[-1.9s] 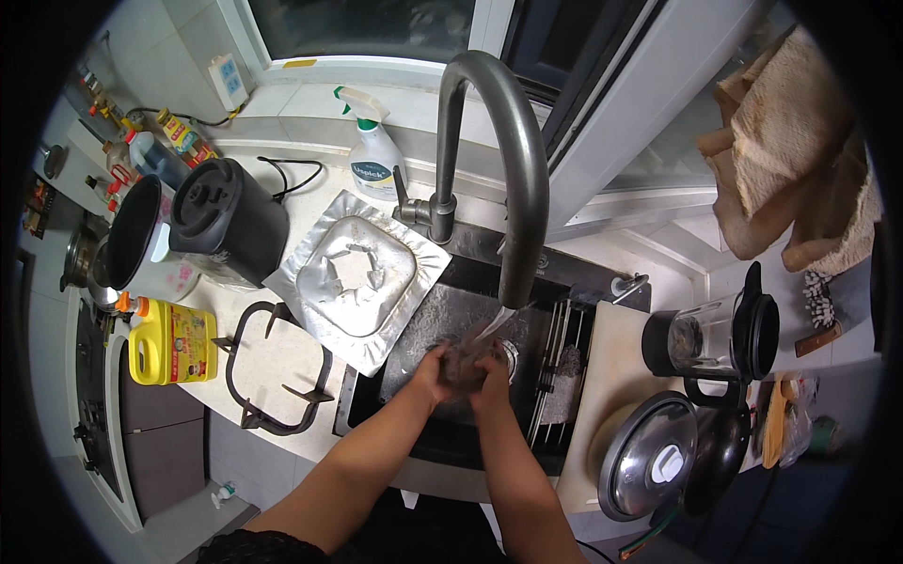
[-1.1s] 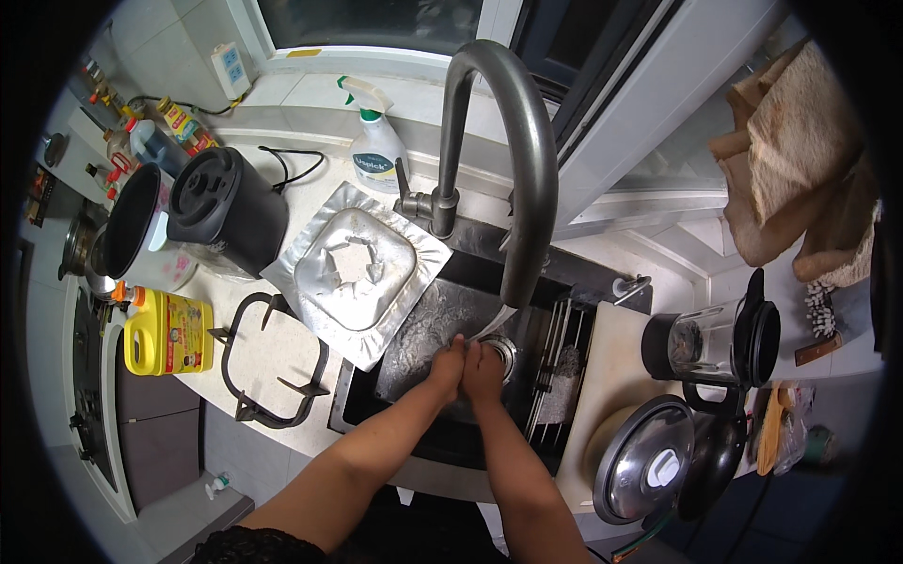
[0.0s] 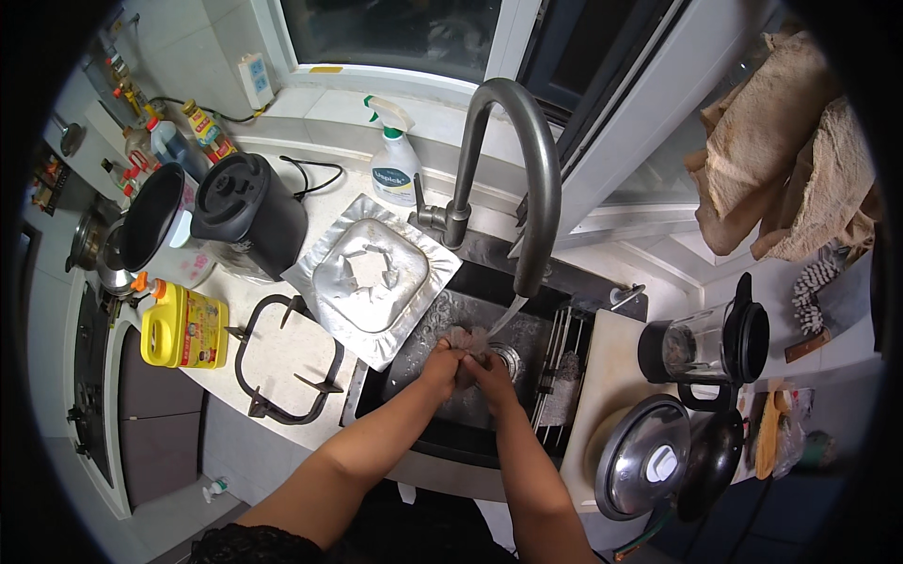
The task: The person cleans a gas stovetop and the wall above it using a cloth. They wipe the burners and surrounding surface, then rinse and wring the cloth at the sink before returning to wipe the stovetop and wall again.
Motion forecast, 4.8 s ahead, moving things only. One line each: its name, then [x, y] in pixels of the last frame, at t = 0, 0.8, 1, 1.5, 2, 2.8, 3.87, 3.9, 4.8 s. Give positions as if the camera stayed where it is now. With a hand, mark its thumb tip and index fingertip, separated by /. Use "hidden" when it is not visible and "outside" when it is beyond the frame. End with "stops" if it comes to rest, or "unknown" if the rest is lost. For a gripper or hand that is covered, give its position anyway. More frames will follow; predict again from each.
pink and gray cloth: [467, 348] [475, 358] [477, 362] [476, 352] [473, 358] [474, 376] hidden hidden [487, 367]
left hand: [464, 353]/[465, 335] [466, 344]/[471, 335] [476, 356]/[480, 349] [462, 313]/[444, 292] [444, 207]/[410, 182] [490, 374]/[489, 374] [481, 412]/[481, 408] [482, 411]/[482, 406] [454, 348]/[464, 346]
right hand: [470, 359]/[475, 350] [502, 341]/[495, 330] [494, 335]/[475, 333] [486, 334]/[481, 335] [486, 341]/[485, 337] [473, 349]/[477, 351] [466, 375]/[472, 384] [466, 374]/[472, 383] [524, 371]/[522, 349]

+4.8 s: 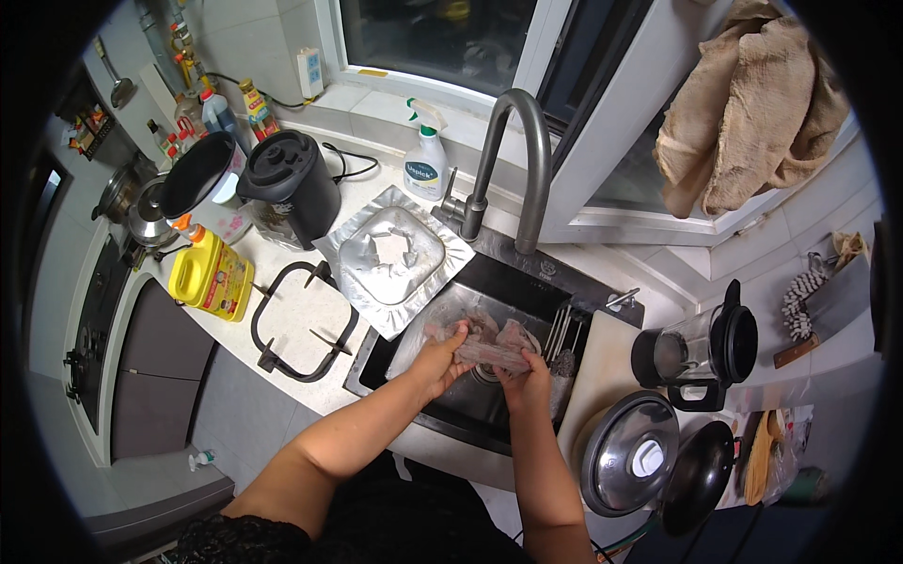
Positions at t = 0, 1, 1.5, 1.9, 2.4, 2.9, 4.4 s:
pink and gray cloth: [488, 348] [490, 333] [444, 356] [235, 334] [246, 323] [336, 343] [120, 255]
left hand: [460, 324]/[469, 327] [416, 298]/[433, 297] [389, 313]/[400, 293] [210, 276]/[269, 293] [245, 309]/[275, 291] [329, 265]/[384, 296] [110, 255]/[112, 241]
right hand: [522, 355]/[522, 337] [569, 344]/[562, 333] [453, 314]/[476, 253] [243, 271]/[257, 243] [255, 290]/[281, 305] [345, 347]/[363, 362] [131, 271]/[125, 256]

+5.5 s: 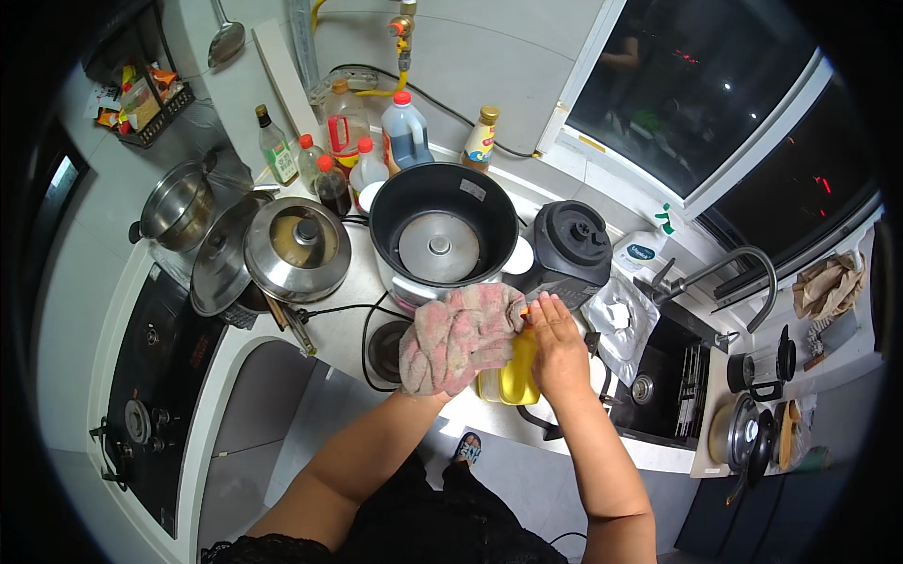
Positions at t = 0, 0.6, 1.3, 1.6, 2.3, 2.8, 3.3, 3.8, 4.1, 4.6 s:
pink and gray cloth: [457, 338] [473, 332] [459, 338] [443, 378] [395, 444] [248, 462] [168, 445] [147, 321] [171, 322] [172, 307]
left hand: [448, 301]/[490, 291] [478, 301]/[499, 287] [445, 300]/[485, 283] [431, 343]/[472, 314] [298, 447]/[357, 417] [226, 476]/[232, 440] [148, 455]/[153, 432] [151, 351]/[159, 350] [156, 368]/[152, 364] [176, 380]/[156, 363]
right hand: [544, 338]/[538, 304] [540, 339]/[532, 302] [546, 330]/[538, 298] [515, 310]/[509, 290] [465, 351]/[441, 359] [241, 384]/[263, 391] [158, 392]/[165, 403] [142, 310]/[139, 303] [183, 352]/[172, 332] [180, 328]/[173, 309]

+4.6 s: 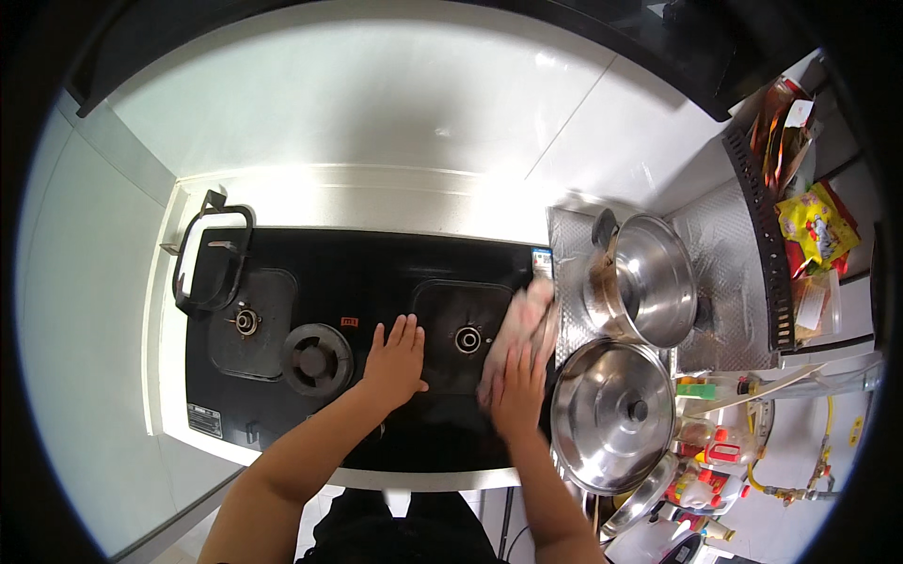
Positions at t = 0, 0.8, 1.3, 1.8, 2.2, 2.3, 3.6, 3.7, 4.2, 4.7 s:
pink and gray cloth: [519, 336] [437, 251] [395, 279] [333, 251] [434, 317] [432, 338] [507, 369] [525, 346] [525, 316] [514, 285]
left hand: [422, 385]/[419, 328] [406, 404]/[389, 370] [306, 396]/[286, 362] [283, 391]/[267, 364] [283, 389]/[270, 360] [281, 389]/[268, 360] [264, 403]/[256, 378] unknown
right hand: [501, 368]/[517, 340] [439, 280]/[438, 249] [389, 329]/[385, 297] [336, 285]/[333, 256] [407, 359]/[427, 331] [406, 381]/[423, 351] [471, 379]/[502, 358] [492, 355]/[518, 334] [499, 338]/[505, 309] [494, 321]/[493, 297]

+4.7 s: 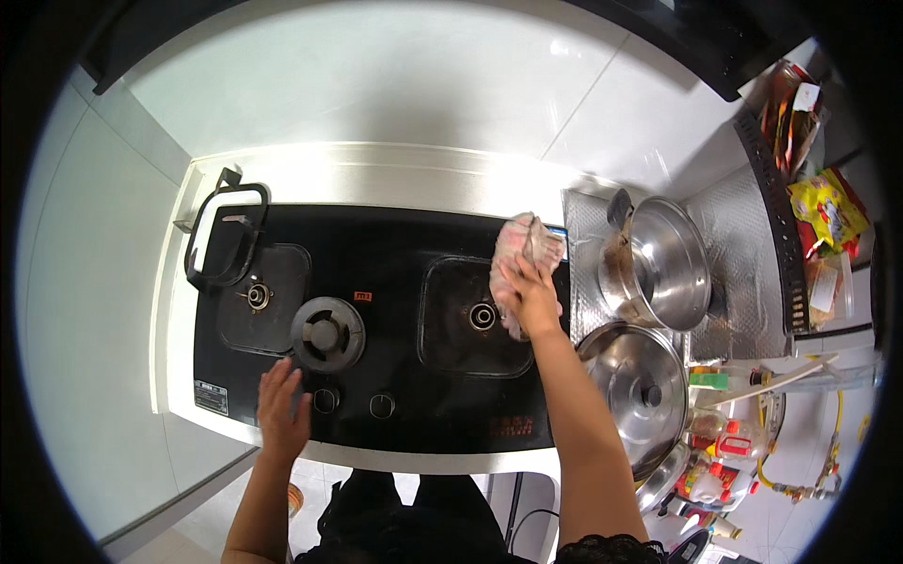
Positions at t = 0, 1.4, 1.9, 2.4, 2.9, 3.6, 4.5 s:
pink and gray cloth: [525, 264] [506, 252] [527, 261] [535, 270] [525, 375] [514, 414] [445, 425]
left hand: [303, 398]/[297, 375] [446, 359]/[446, 336] [449, 366]/[447, 334] [446, 369]/[443, 335] [445, 367]/[442, 331] [443, 365]/[442, 327] [438, 359]/[434, 315]
right hand: [505, 300]/[504, 275] [495, 288]/[498, 262] [523, 283]/[519, 269] [517, 274]/[524, 249] [492, 408]/[508, 383] [485, 428]/[515, 412] [396, 440]/[431, 424]

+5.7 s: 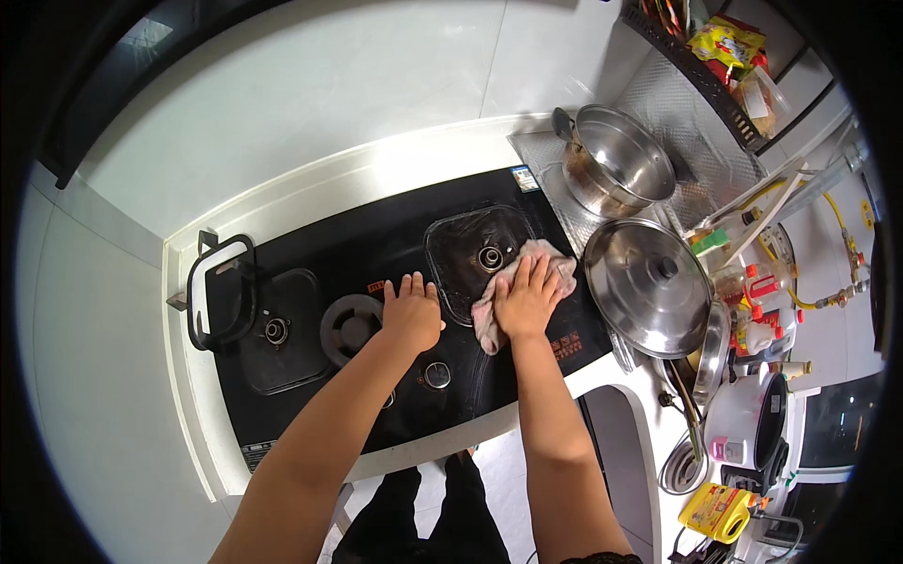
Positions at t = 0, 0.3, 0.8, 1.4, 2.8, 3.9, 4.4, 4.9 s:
pink and gray cloth: [522, 290] [513, 294] [523, 280] [519, 259] [518, 286] [484, 319] [505, 304] [506, 302]
right hand: [503, 284]/[531, 260] [497, 302]/[505, 279] [518, 274]/[524, 261] [504, 262]/[507, 251] [515, 270]/[525, 251] [484, 293]/[492, 280] [510, 269]/[511, 258] [508, 283]/[509, 269]

